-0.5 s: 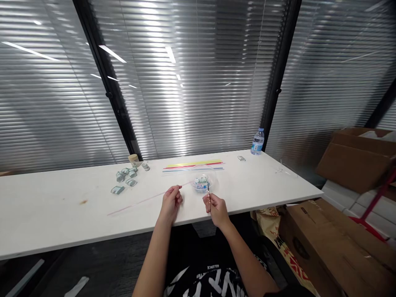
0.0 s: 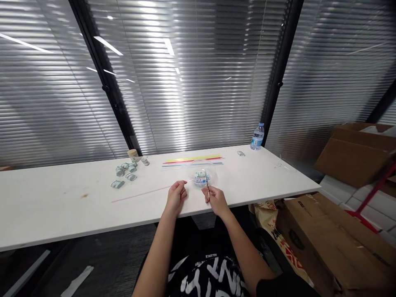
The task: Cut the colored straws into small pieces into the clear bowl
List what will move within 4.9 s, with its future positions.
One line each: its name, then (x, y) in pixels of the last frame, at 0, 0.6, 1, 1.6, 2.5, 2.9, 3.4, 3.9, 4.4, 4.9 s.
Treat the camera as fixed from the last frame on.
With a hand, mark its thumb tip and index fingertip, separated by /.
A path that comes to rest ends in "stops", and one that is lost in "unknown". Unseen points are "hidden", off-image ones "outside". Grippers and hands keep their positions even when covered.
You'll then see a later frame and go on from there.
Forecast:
right hand: (203, 189)/(202, 195) (209, 191)/(209, 189) (207, 191)/(206, 194) (208, 189)/(206, 193) (208, 189)/(207, 195) stops

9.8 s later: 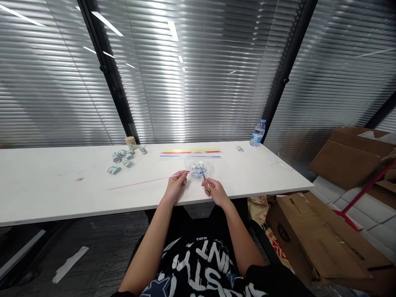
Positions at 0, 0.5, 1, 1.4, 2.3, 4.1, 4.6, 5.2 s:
left hand: (188, 172)/(189, 172) (188, 172)/(189, 172) (188, 172)/(189, 172) (175, 166)/(184, 171) (169, 167)/(177, 173) (168, 167)/(175, 174) (172, 168)/(176, 173) (174, 169)/(177, 173)

